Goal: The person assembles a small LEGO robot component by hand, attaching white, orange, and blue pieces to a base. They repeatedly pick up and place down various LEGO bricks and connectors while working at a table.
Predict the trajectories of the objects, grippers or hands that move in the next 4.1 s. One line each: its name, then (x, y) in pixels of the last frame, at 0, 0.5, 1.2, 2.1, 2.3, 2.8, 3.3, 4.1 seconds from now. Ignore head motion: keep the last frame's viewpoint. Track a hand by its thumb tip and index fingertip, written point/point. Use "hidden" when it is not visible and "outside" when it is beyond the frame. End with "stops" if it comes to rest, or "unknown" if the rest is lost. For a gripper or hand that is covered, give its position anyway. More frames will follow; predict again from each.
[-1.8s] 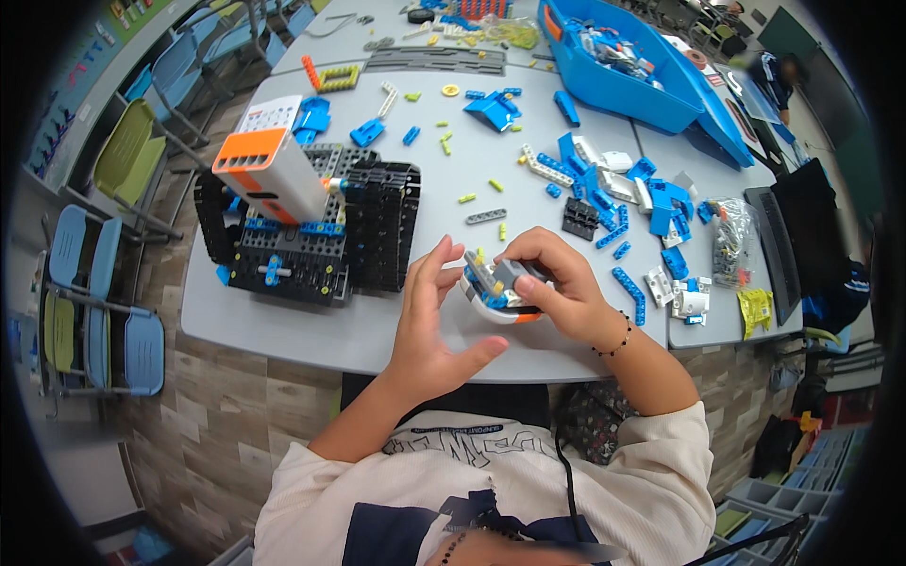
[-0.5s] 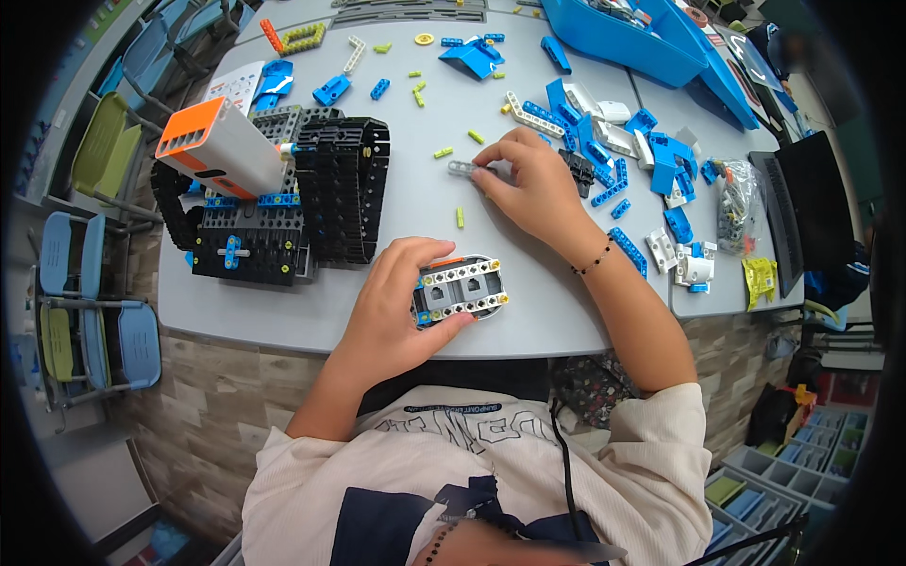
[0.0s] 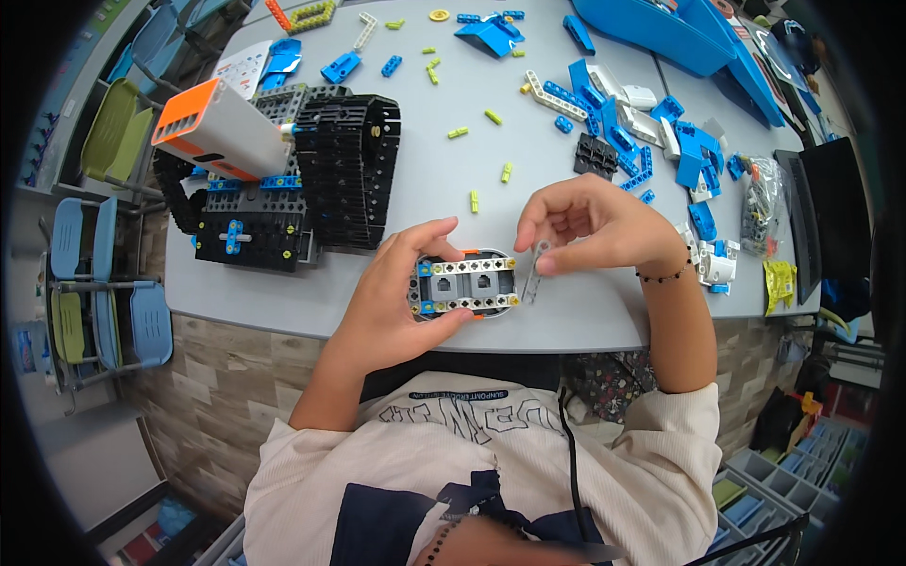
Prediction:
white and orange robot sensor module: (463, 284) (464, 288) (464, 278) (459, 281) (458, 282) (457, 284) (454, 282) (462, 266)
short gray beam: (535, 273) (516, 279) (516, 273) (512, 276) (510, 276) (508, 281) (506, 279) (488, 241)
left hand: (462, 314)/(453, 224) (461, 316)/(453, 225) (493, 320)/(502, 313) (492, 321)/(504, 316) (490, 320)/(500, 318) (484, 329)/(490, 324) (479, 327)/(490, 320) (453, 285)/(444, 233)
right hand: (538, 266)/(524, 252) (520, 275)/(505, 266) (515, 283)/(504, 269) (515, 269)/(499, 267) (510, 267)/(493, 263) (523, 293)/(499, 266) (520, 293)/(497, 261) (523, 278)/(481, 195)

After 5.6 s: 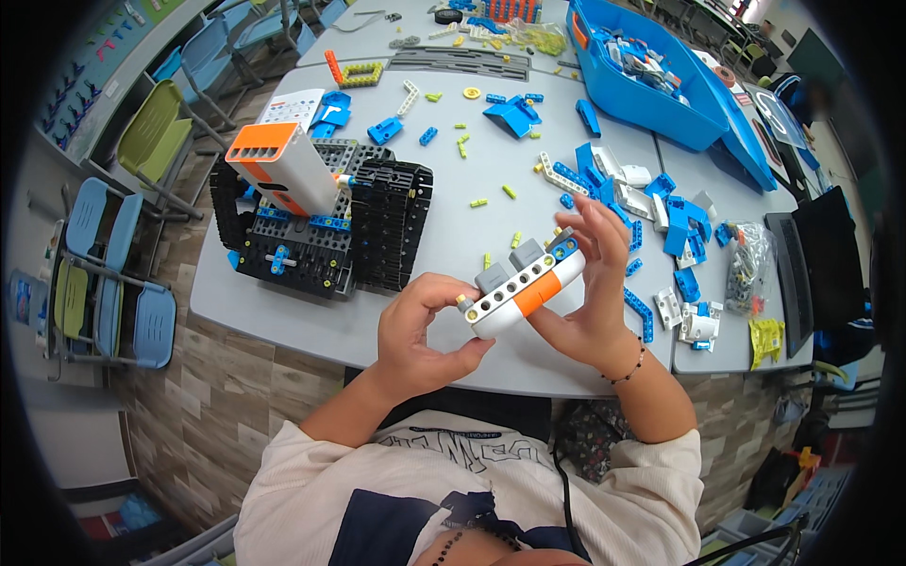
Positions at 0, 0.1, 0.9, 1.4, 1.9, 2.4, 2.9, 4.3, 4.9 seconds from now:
white and orange robot sensor module: (524, 286) (521, 283) (512, 285) (508, 288) (487, 302) (453, 316) (448, 325) (470, 324) (503, 330)
short gray beam: (466, 303) (463, 304) (457, 287) (450, 285) (436, 283) (406, 289) (412, 285) hidden (462, 296)
long curved blue panel: (677, 228) (677, 228) (677, 228) (677, 228) (677, 228) (677, 228) (665, 229) (660, 240) (531, 281)
left hand: (488, 342)/(471, 297) (484, 338)/(468, 296) (474, 333)/(464, 288) (457, 317)/(458, 263) (446, 317)/(458, 257) (411, 308)/(432, 257) (406, 297)/(441, 262) (410, 273)/(462, 291) (480, 313)/(500, 289)
right hand: (525, 295)/(573, 206) (529, 303)/(558, 196) (562, 249)/(536, 234) (555, 290)/(544, 245) (533, 327)/(531, 271) (554, 283)/(559, 235) (678, 209)/(682, 198) (671, 225)/(656, 181) (562, 314)/(567, 279)

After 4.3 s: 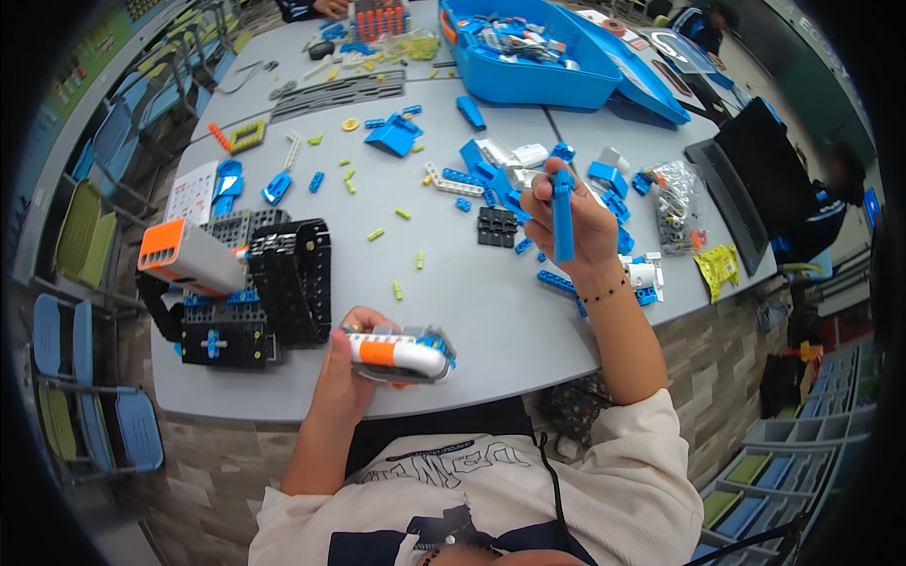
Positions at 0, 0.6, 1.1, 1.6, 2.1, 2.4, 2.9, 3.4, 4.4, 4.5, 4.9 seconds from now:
white and orange robot sensor module: (396, 355) (428, 352) (429, 353) (424, 360) (430, 365) (440, 353) (433, 354) (434, 354) (433, 373) (416, 360) (404, 354)
short gray beam: hidden (380, 332) hidden hidden hidden hidden hidden hidden hidden hidden (358, 335)
long curved blue panel: (562, 216) (431, 304) (406, 332) (397, 336) (400, 340) (414, 317) (473, 218) stops
angled blue panel: (569, 239) (569, 239) (569, 239) (569, 239) (569, 239) (569, 239) (569, 239) (576, 237) (620, 241) (565, 246) (420, 281)
left hand: (323, 326)/(382, 325) (395, 346)/(418, 313) (427, 363)/(420, 313) (425, 366)/(418, 327) (430, 372)/(426, 332) (440, 361)/(430, 320) (428, 364)/(428, 321) (427, 367)/(429, 322) (415, 396)/(424, 345) (394, 384)/(410, 340) (361, 343)/(401, 327)
right hand: (570, 198)/(542, 159) (474, 324)/(469, 290) (443, 349)/(420, 329) (442, 355)/(413, 336) (446, 357)/(421, 337) (463, 326)/(446, 303) (498, 236)/(497, 221) (588, 244)/(582, 215) (629, 222)/(628, 209) (581, 236)/(576, 224) (448, 299)/(444, 274)

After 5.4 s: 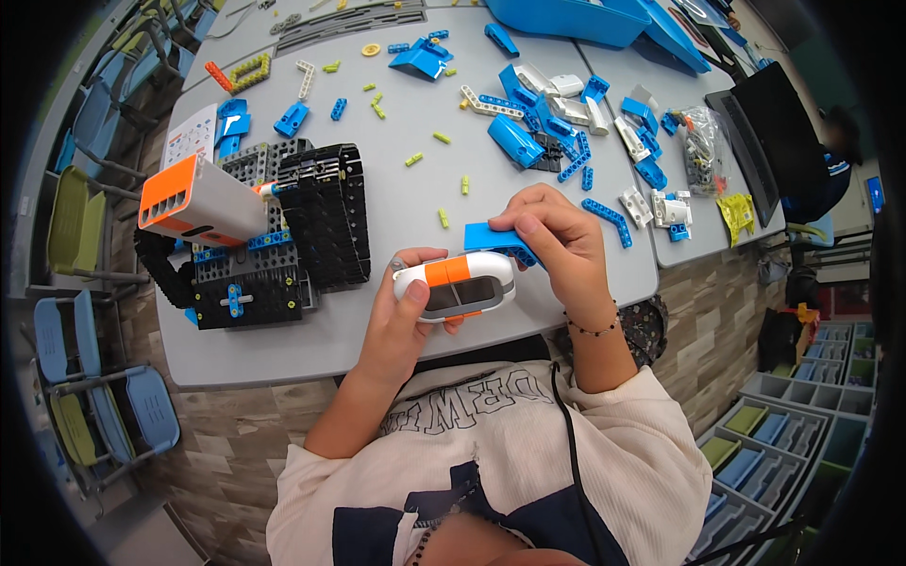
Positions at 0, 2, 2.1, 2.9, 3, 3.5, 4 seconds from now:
white and orange robot sensor module: (454, 286) (473, 325) (473, 325) (462, 307) (460, 306) stops
short gray beam: (398, 267) (414, 315) (414, 315) (404, 293) (402, 292) (397, 289) (398, 284)
angled blue panel: (497, 241) (515, 271) (514, 271) (495, 269) stops
left hand: (417, 274)/(440, 252) (447, 356)/(453, 279) (447, 356)/(454, 279) (434, 329)/(442, 264) (429, 324)/(438, 262) (424, 319)/(435, 258) (424, 314)/(436, 257)
right hand: (516, 221)/(494, 223) (555, 292)/(509, 249) (554, 293)/(508, 250) (528, 299)/(509, 246) (523, 306)/(507, 250) (502, 331)/(495, 261) (501, 331)/(504, 267)

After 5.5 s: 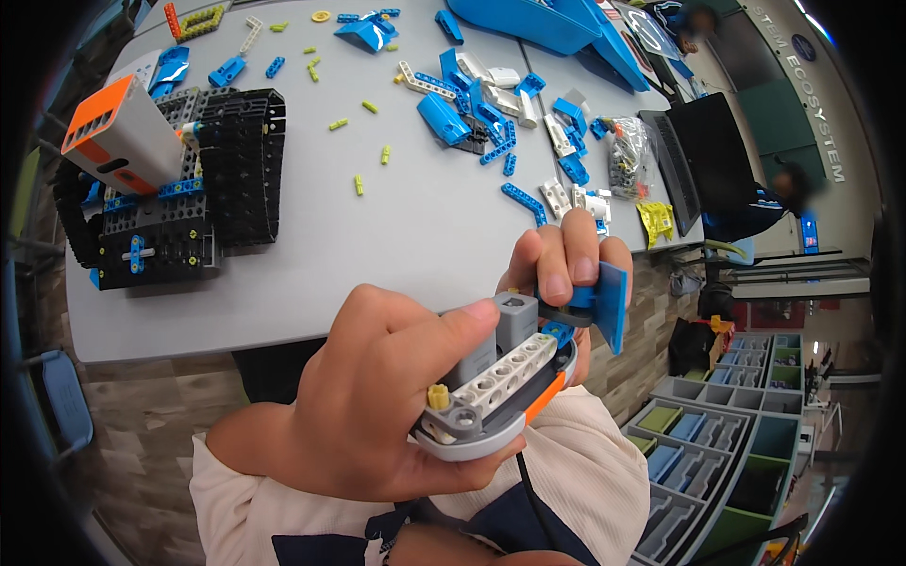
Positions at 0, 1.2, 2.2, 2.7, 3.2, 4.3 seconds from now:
white and orange robot sensor module: (495, 382) (493, 424) (500, 429) (403, 286) (382, 255) (339, 259)
short gray beam: (450, 413) (431, 445) (441, 478) (323, 235) (328, 205) (340, 201)
angled blue panel: (606, 304) (616, 385) (619, 383) (488, 223) (442, 196) (382, 308)
left hand: (499, 430)/(490, 309) (500, 500)/(484, 354) (519, 464)/(503, 369) (353, 286)/(378, 216) (310, 217)/(372, 206) (333, 258)/(339, 187)
right hand: (563, 403)/(616, 304) (573, 420)/(632, 383) (554, 441)/(633, 348) (528, 289)/(521, 223) (477, 238)/(456, 173) (562, 188)/(571, 163)

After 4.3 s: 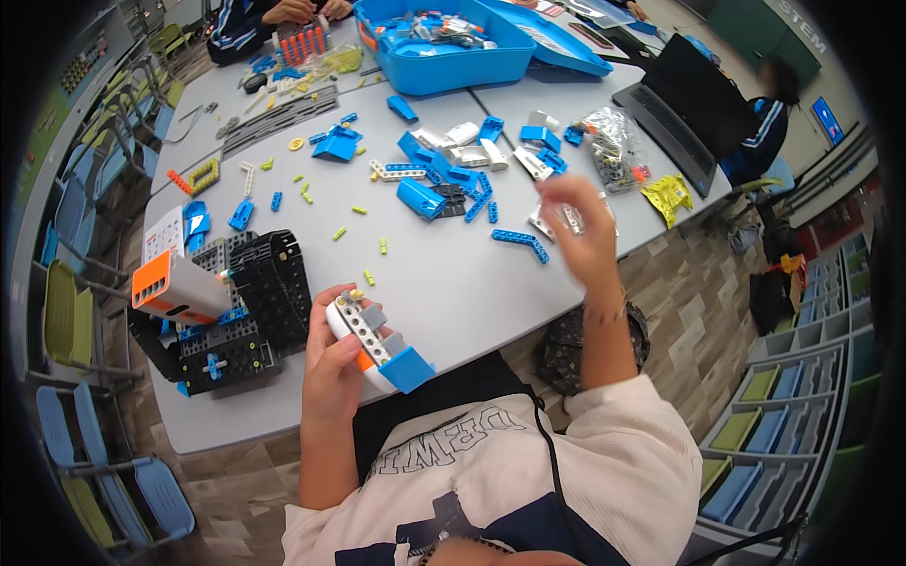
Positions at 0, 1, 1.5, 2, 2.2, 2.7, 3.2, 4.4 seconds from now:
white and orange robot sensor module: (362, 340) (394, 355) (400, 381) (421, 414) (422, 405) (437, 395) (459, 423) (404, 391)
short gray beam: (350, 297) (404, 316) (420, 346) hidden hidden hidden hidden hidden
angled blue panel: (406, 369) (445, 394) (458, 423) (467, 448) (468, 444) (480, 439) (490, 439) (408, 448)
angled blue panel: (539, 137) (517, 205) (462, 336) (487, 377) (491, 369) (501, 350) (513, 377) (415, 318)
left hand: (352, 341)/(350, 285) (421, 371)/(383, 302) (440, 408)/(391, 327) (462, 441)/(413, 352) (458, 432)/(419, 349) (479, 434)/(423, 335) (494, 453)/(432, 363) (353, 358)/(419, 308)
right hand: (540, 214)/(538, 189) (529, 211)/(500, 176) (464, 340)/(455, 343) (475, 383)/(489, 385) (473, 374)/(481, 369) (485, 355)/(488, 346) (515, 382)/(525, 382) (429, 325)/(386, 299)

